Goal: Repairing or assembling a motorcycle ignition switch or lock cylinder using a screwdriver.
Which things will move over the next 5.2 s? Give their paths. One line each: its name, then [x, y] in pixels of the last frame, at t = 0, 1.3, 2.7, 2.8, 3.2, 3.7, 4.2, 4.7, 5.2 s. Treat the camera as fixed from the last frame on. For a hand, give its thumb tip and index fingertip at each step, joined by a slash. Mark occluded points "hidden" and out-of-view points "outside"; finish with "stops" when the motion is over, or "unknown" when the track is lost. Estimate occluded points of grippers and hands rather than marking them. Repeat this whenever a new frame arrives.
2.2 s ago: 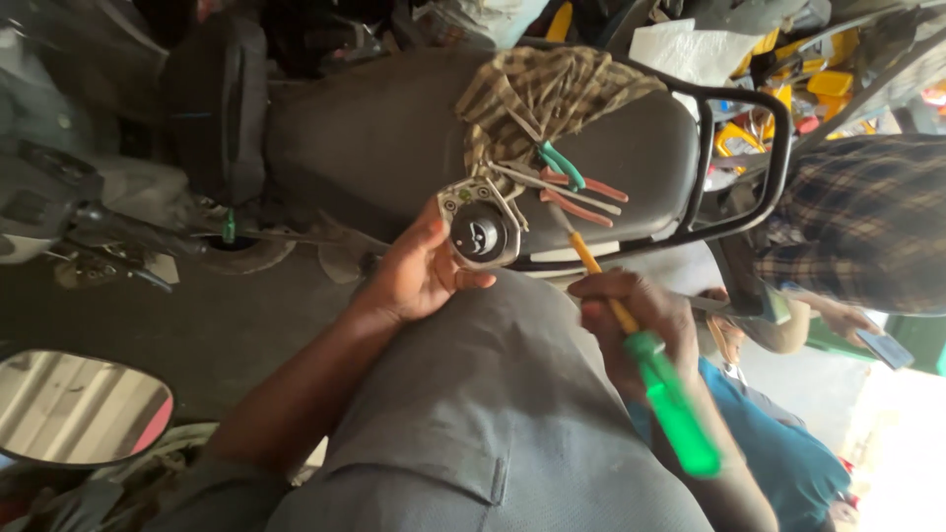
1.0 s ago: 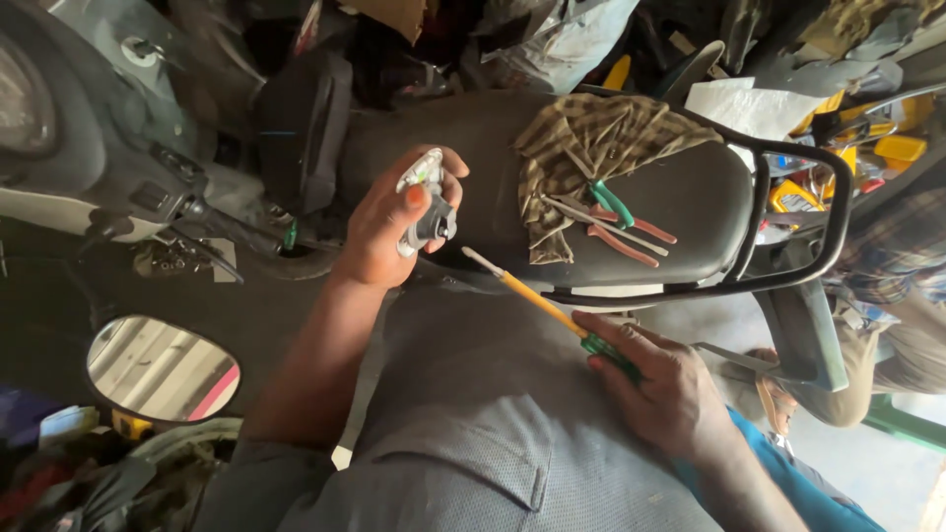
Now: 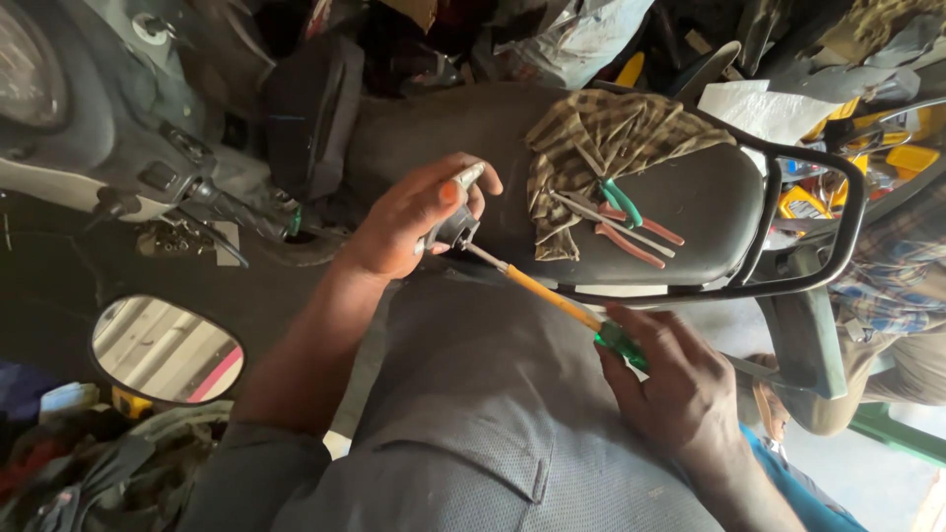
black and silver ignition switch: [454, 216] [400, 219] [468, 231] [467, 230] [470, 229] [476, 232] [476, 230] [466, 230] [474, 227]
green-handled screwdriver with yellow shaft: [582, 316] [510, 304] [572, 326] [571, 324] [574, 324] [582, 331] [572, 316] [535, 280] [530, 285]
left hand: [447, 192]/[490, 188] [397, 185]/[424, 190] [475, 196]/[494, 208] [474, 195]/[495, 207] [478, 185]/[498, 204] [483, 195]/[501, 210] [481, 193]/[499, 212] [465, 197]/[491, 212] [469, 196]/[494, 214]
right hand: [602, 350]/[610, 311] [539, 329]/[546, 313] [602, 350]/[606, 336] [591, 353]/[599, 340] [597, 347]/[597, 334] [609, 356]/[611, 352] [594, 343]/[605, 332] [556, 311]/[557, 285] [553, 308]/[545, 282]

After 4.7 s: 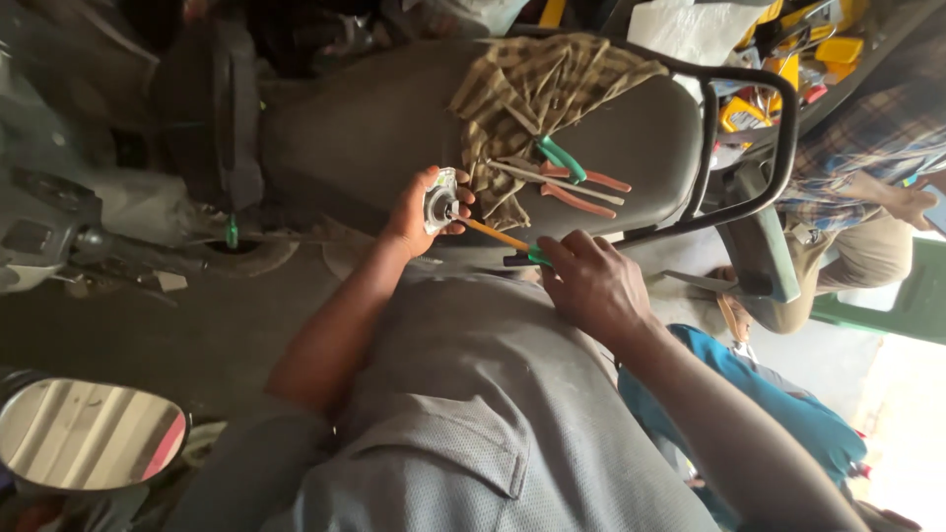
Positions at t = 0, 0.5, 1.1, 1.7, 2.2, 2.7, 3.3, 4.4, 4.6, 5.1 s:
right hand: [545, 274]/[542, 247] [541, 270]/[530, 245] [547, 291]/[526, 253] [544, 273]/[543, 245] [531, 263]/[522, 238] [545, 275]/[531, 243] [536, 272]/[529, 239] [542, 247]/[534, 235] [544, 252]/[538, 220] [543, 257]/[518, 230]

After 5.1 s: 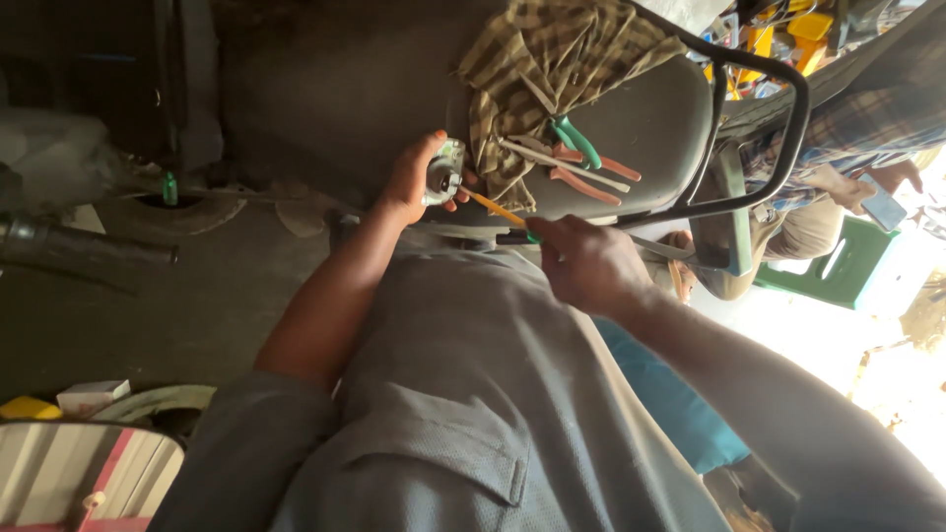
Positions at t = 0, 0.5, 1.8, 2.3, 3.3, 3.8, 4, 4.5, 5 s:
black and silver ignition switch: [442, 173] [439, 175] [436, 175] [447, 172] [419, 192] [442, 167] [442, 167] [437, 174] [439, 180]
left hand: [437, 133]/[462, 154] [432, 136]/[455, 152] [429, 139]/[456, 158] [441, 133]/[465, 152] [413, 153]/[439, 172] [435, 126]/[460, 148] [436, 126]/[460, 147] [432, 132]/[455, 149] [426, 144]/[448, 160]
right hand: [552, 249]/[530, 219] [550, 259]/[538, 223] [546, 228]/[539, 210] [553, 244]/[537, 213] [534, 259]/[524, 234] [532, 241]/[529, 220] stops

